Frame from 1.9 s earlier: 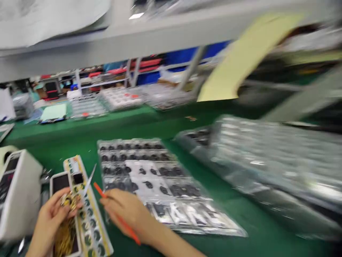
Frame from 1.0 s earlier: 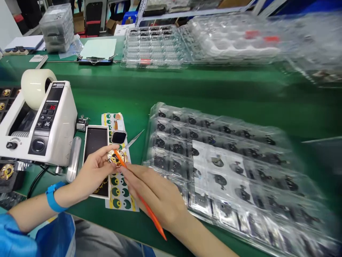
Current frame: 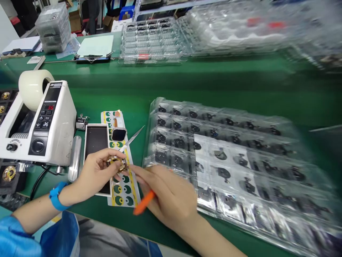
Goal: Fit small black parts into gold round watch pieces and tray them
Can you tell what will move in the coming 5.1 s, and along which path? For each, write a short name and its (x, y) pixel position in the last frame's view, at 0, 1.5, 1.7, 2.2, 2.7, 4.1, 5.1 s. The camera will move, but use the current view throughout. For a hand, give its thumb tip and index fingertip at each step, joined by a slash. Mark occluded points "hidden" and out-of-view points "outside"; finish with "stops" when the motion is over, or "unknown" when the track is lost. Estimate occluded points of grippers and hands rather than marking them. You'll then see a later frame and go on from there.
orange plastic pry stick: (144, 203) (206, 199) (202, 200) (198, 177) (187, 171) (166, 186) (174, 169)
gold round watch piece: (118, 163) (122, 162) (122, 162) (122, 161) (124, 159) (120, 155) (106, 146)
left hand: (123, 164)/(126, 159) (124, 166)/(131, 152) (123, 166)/(131, 153) (124, 164)/(130, 152) (123, 166)/(130, 149) (119, 163)/(126, 144) (114, 149)/(110, 135)
right hand: (140, 172)/(129, 169) (150, 169)/(137, 166) (149, 171)/(134, 168) (146, 165)/(133, 164) (155, 161)/(141, 161) (132, 176)/(138, 186) (168, 163)/(151, 155)

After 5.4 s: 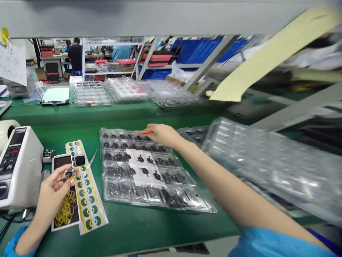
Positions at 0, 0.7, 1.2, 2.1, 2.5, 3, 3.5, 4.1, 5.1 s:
orange plastic pry stick: (143, 132) (117, 165) (102, 175) (98, 178) (96, 180) (92, 183) (151, 152) (94, 196) (97, 201)
gold round watch piece: (69, 174) (80, 180) (86, 181) (86, 182) (82, 182) (77, 190) (74, 180) (80, 191) (80, 194)
small black round part: hidden (100, 165) (86, 182) (85, 183) (83, 184) hidden hidden hidden hidden
left hand: (77, 180)/(71, 166) (80, 184)/(83, 168) (83, 190)/(87, 171) (86, 188)/(90, 175) (85, 182)/(85, 177) (82, 185)/(86, 185) (79, 177)/(70, 178) (85, 190)/(84, 183) (85, 192)/(87, 187)
right hand: (143, 135)/(142, 136) (105, 164)/(104, 168) (89, 180)/(91, 188) (90, 179)/(91, 184) (88, 180)/(90, 180) (88, 182)/(89, 187) (123, 155)/(120, 160) (85, 185)/(82, 185) (88, 190)/(84, 189)

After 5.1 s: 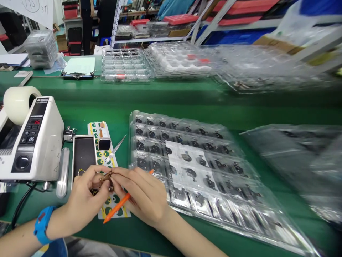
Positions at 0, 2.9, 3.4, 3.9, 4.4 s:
orange plastic pry stick: (128, 196) (146, 190) (140, 186) (135, 183) (134, 173)
gold round watch piece: (104, 181) (111, 181) (111, 183) (112, 185) (113, 181)
strip of clear tape: hidden hidden (8, 200) (38, 192) (113, 183)
left hand: (109, 180)/(112, 174) (107, 190)/(116, 172) outside/(24, 197) (33, 203)/(37, 228) (113, 179)/(106, 197)
right hand: (115, 179)/(110, 178) (123, 186)/(119, 193) unknown

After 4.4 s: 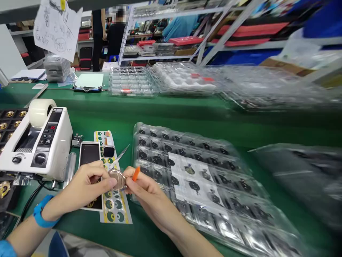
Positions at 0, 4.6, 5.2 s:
orange plastic pry stick: (136, 174) (165, 165) (152, 188)
gold round watch piece: (117, 180) (158, 119) (158, 119)
left hand: (117, 179)/(110, 194) (103, 164)/(98, 155) (102, 170)/(109, 159)
right hand: (127, 177)/(124, 187) (164, 159)/(131, 163) (128, 180)/(121, 182)

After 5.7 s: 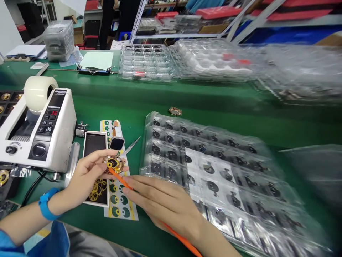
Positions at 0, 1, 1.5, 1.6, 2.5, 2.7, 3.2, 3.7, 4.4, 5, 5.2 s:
orange plastic pry stick: (152, 213) (176, 175) (158, 168) (159, 168) (170, 163) (205, 172) (206, 215) (138, 182) (160, 191) (149, 221) (229, 158)
gold round watch piece: (114, 165) (118, 183) (121, 181) (119, 180) (123, 178) (117, 171) (110, 174) (119, 172) (116, 161) (102, 149) (100, 149)
left hand: (110, 163)/(117, 153) (120, 191)/(132, 176) (131, 188)/(130, 175) (132, 191)/(130, 174) (124, 184)/(134, 168) (127, 177)/(124, 164) (120, 176)/(116, 170) (118, 178)/(128, 161) (114, 165)/(120, 153) (111, 155)/(103, 139) (110, 154)/(98, 139)
right hand: (141, 198)/(122, 192) (150, 176)/(139, 182) (142, 166)/(132, 169) (141, 165)/(132, 171) (162, 160)/(146, 164) (192, 162)/(165, 162) (160, 187)/(140, 184) (129, 171)/(126, 172) (131, 180)/(135, 193) (144, 200)/(130, 194) (230, 158)/(205, 155)

